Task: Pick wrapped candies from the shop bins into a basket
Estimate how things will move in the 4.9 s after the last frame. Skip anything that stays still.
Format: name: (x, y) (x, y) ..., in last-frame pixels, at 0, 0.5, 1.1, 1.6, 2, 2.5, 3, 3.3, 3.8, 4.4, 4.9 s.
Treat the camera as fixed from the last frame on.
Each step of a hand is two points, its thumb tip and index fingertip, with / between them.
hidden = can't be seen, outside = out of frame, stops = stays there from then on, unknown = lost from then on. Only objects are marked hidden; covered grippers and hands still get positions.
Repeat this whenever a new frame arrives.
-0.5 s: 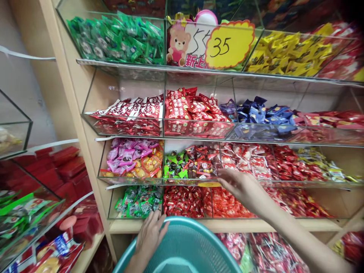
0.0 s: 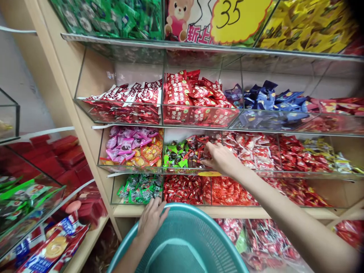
teal plastic basket: (177, 249) (178, 258) outside outside outside (183, 263) (184, 269) outside outside outside (182, 255)
red and dark wrapped candy: hidden hidden (206, 162) (179, 247) (179, 258) (175, 259) stops
red and dark wrapped candy: hidden hidden hidden hidden hidden hidden (216, 151) (196, 224) (181, 257) (188, 263) (182, 256)
left hand: (167, 208)/(168, 202) (168, 209)/(168, 204) (170, 209)/(168, 205) (173, 216)/(174, 209) (172, 218)/(169, 215) stops
right hand: (203, 159)/(207, 154) (203, 160)/(204, 152) (210, 162)/(212, 149) (177, 259)/(176, 244) (178, 251)/(173, 240) (217, 165)/(214, 159) (217, 159)/(217, 141) (196, 228)/(189, 205) (191, 270)/(181, 234) (194, 263)/(190, 240) (191, 235)/(186, 222)

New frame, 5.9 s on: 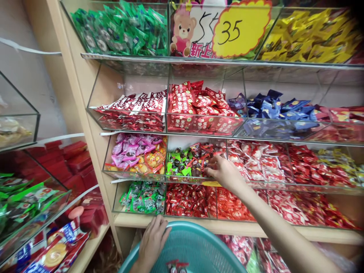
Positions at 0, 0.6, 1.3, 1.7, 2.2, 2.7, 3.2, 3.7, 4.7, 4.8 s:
teal plastic basket: (182, 254) (185, 270) outside outside outside outside outside outside outside (186, 272)
red and dark wrapped candy: (209, 162) (207, 190) (186, 261) (182, 269) (180, 260) stops
red and dark wrapped candy: hidden hidden hidden hidden hidden (206, 152) (207, 161) (192, 267) outside outside
right hand: (208, 168)/(210, 164) (213, 196)/(211, 186) (192, 266)/(185, 267) outside/(177, 269) (206, 205)/(198, 196) (207, 156)/(205, 155) (210, 167)/(205, 160) (193, 269)/(190, 265) (197, 201)/(195, 203) (197, 173)/(194, 175)

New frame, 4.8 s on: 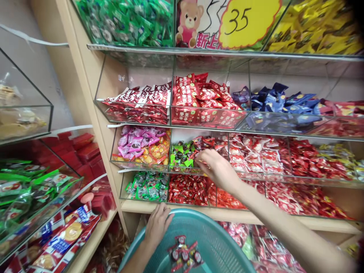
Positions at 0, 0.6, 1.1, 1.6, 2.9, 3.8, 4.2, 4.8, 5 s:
teal plastic basket: (187, 250) (186, 246) (186, 244) (189, 263) (188, 248) (191, 267) outside outside (190, 267)
red and dark wrapped candy: hidden hidden (196, 143) (199, 168) (193, 247) stops
red and dark wrapped candy: hidden hidden hidden hidden hidden (203, 188) (193, 233) (201, 249) (201, 250)
right hand: (199, 164)/(196, 165) (192, 154)/(192, 157) (198, 142)/(198, 146) (207, 174)/(205, 175) (206, 186)/(204, 187) (210, 193)/(204, 183) (197, 237)/(193, 230) (207, 253)/(199, 241) (209, 255)/(199, 240)

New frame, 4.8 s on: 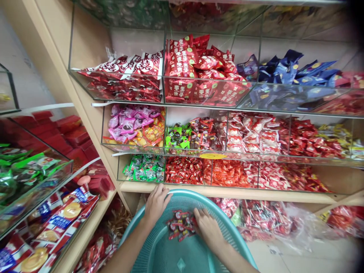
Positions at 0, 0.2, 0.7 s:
teal plastic basket: (185, 240) (184, 235) (182, 224)
right hand: (200, 223)/(193, 214) (201, 225)/(192, 214) (209, 171)/(208, 167)

